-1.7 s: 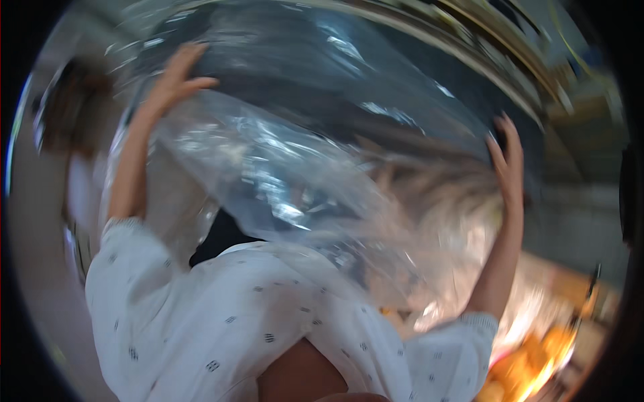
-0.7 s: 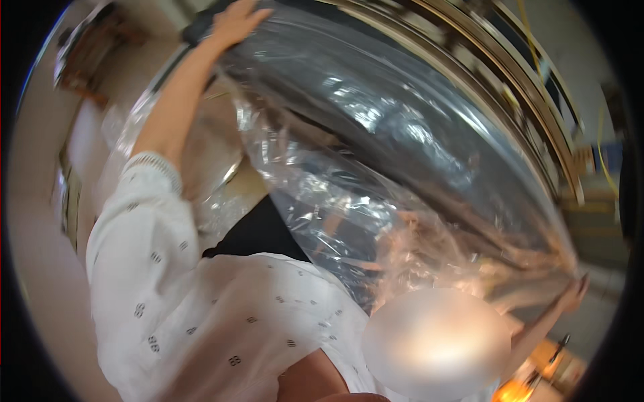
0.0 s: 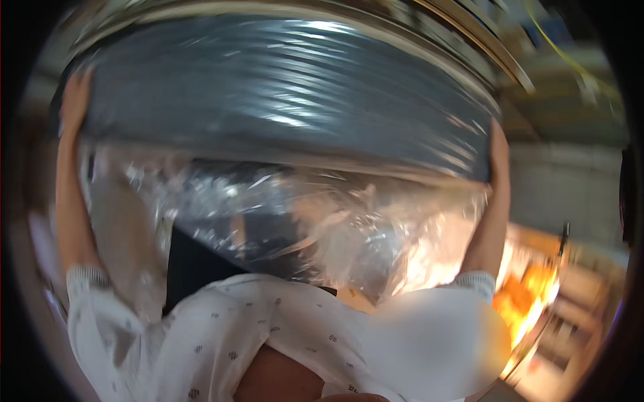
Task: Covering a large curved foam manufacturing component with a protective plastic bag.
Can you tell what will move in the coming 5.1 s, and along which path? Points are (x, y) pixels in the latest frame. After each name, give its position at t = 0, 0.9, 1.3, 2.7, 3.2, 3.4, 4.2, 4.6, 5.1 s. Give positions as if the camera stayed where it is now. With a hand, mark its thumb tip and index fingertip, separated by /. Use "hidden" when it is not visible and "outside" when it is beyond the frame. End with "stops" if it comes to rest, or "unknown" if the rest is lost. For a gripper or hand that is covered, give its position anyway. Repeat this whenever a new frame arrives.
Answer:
clear plastic bag: (292, 161) (279, 103) (285, 92) (167, 149) (167, 149) (167, 149) (167, 149) hidden hidden
clear plastic bag: hidden (92, 253) (91, 259) (92, 290) (413, 214) (390, 232) (286, 183) (220, 153) (213, 139)
left hand: (88, 70)/(79, 68) (85, 191)/(84, 198) (84, 238)/(85, 234) (216, 387)/(224, 393) (272, 93)/(283, 76) (327, 86)/(327, 79) (172, 102)/(177, 93) (70, 93)/(77, 91) (91, 54)/(88, 56)
right hand: (495, 125)/(493, 120) (433, 90)/(442, 71) (440, 82)/(446, 67) (102, 277)/(107, 262) (436, 342)/(440, 336) (452, 369)/(455, 367) (425, 123)/(419, 123) (471, 126)/(476, 127) (459, 118)/(465, 136)

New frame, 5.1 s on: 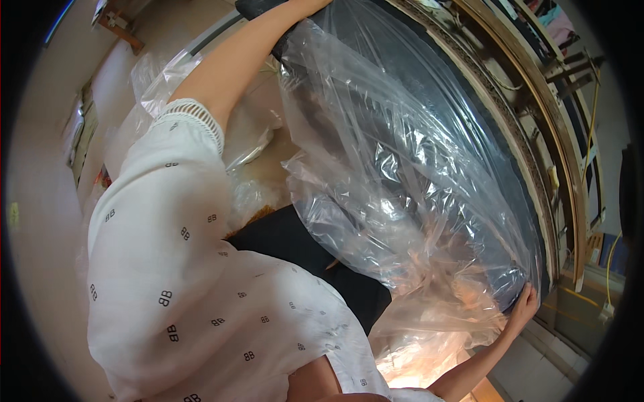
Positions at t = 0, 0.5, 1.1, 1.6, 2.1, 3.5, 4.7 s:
clear plastic bag: (402, 176) (410, 181) (416, 178) (416, 171) (409, 177) (401, 172) (430, 231)
left hand: outside (304, 39)/(299, 37) (326, 8)/(327, 8) outside (312, 22)/(306, 26) outside outside
right hand: (530, 283)/(523, 297) (532, 283)/(527, 296) (532, 283)/(525, 295) (529, 284)/(524, 296) (526, 284)/(522, 296) (492, 345)/(494, 341) (531, 281)/(531, 280)

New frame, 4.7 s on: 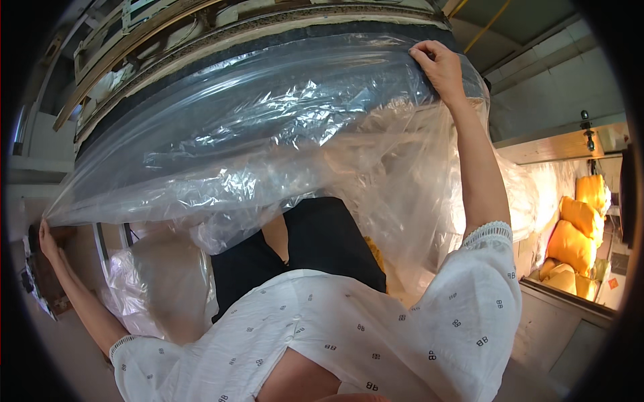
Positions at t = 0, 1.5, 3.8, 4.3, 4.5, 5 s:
clear plastic bag: (292, 151) (251, 129) (296, 245) (356, 176) (344, 156) (264, 165)
left hand: (43, 220)/(44, 219) (81, 125)/(81, 130) (61, 182)/(58, 178) (88, 164)/(86, 166) (86, 185)/(86, 188) (97, 161)/(99, 162)
right hand: (414, 50)/(417, 51) (428, 14)/(437, 19) (477, 262)/(477, 253) (573, 61)/(580, 60) (455, 69)/(461, 58) (474, 49)/(476, 45)

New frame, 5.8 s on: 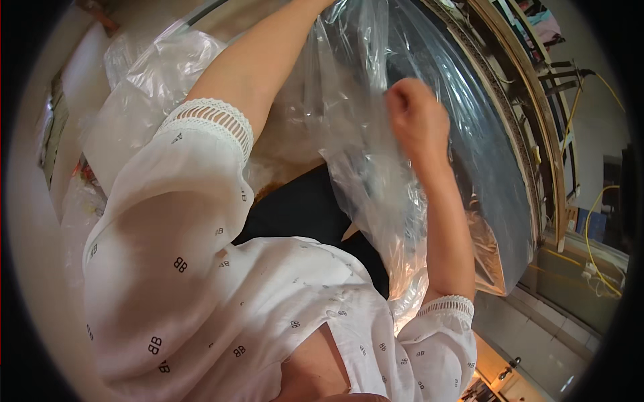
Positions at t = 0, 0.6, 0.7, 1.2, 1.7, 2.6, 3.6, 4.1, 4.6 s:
clear plastic bag: (387, 151) (388, 151) (389, 153) (369, 158) (424, 218) (435, 202) (436, 210) (431, 203) (450, 187)
right hand: (406, 87)/(412, 90) (446, 203)/(453, 185) (459, 261)/(464, 251) (416, 266)/(446, 266) (430, 348)/(439, 346) (513, 271)/(517, 270) (521, 282)/(525, 277) (518, 241)/(521, 240) (554, 241)/(553, 238)

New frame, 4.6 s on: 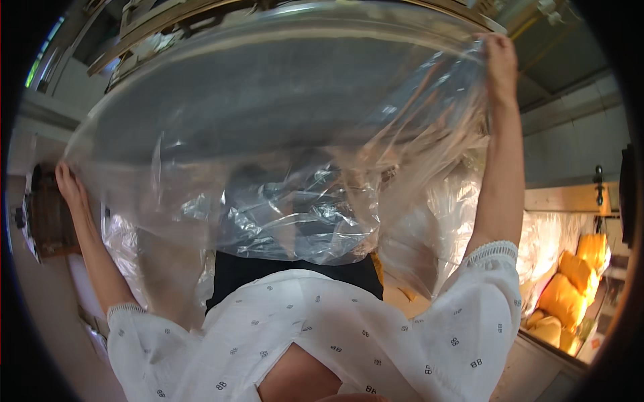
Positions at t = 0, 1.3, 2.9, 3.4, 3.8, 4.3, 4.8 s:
clear plastic bag: (292, 141) (303, 129) (406, 153) (344, 161) (299, 133) (244, 134) (226, 138)
left hand: (64, 163)/(65, 158) (105, 89)/(107, 95) (81, 145)/(84, 146) (82, 180)/(82, 178) (129, 102)/(129, 102) (132, 94)/(134, 95) (135, 85)/(136, 84)
right hand: (487, 35)/(484, 35) (485, 46)/(486, 53) (590, 109)/(599, 110) (474, 80)/(481, 71) (497, 77)/(495, 78) (199, 120)/(197, 98) (224, 67)/(217, 63)

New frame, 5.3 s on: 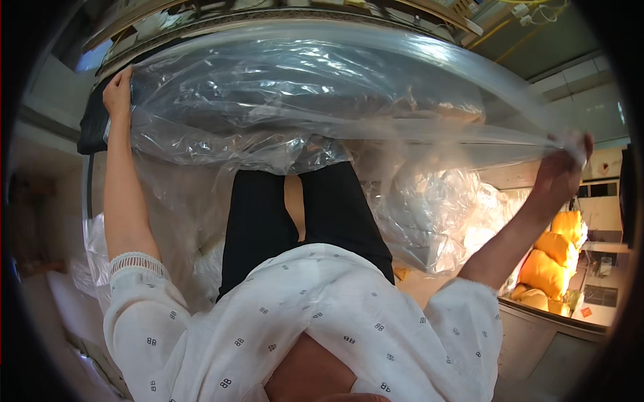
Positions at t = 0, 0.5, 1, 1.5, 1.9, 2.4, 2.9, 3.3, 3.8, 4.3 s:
clear plastic bag: (312, 111) (322, 110) (330, 115) (320, 111) (309, 98) (296, 97) (297, 94) (303, 88) (305, 107) (344, 113)
left hand: (130, 66)/(127, 68) (100, 104)/(97, 104) (97, 108)/(95, 106) (50, 156)/(50, 153) (50, 175)/(51, 170) (108, 63)/(105, 67) (104, 68)/(103, 77) (105, 68)/(103, 75) unknown
right hand: (580, 150)/(582, 137) (456, 93)/(461, 87) (447, 76)/(453, 80) (428, 58)/(432, 61) (445, 38)/(444, 37) (445, 43)/(445, 45) (447, 44)/(457, 51) (464, 41)/(464, 47) (405, 66)/(405, 68) (408, 90)/(403, 78)

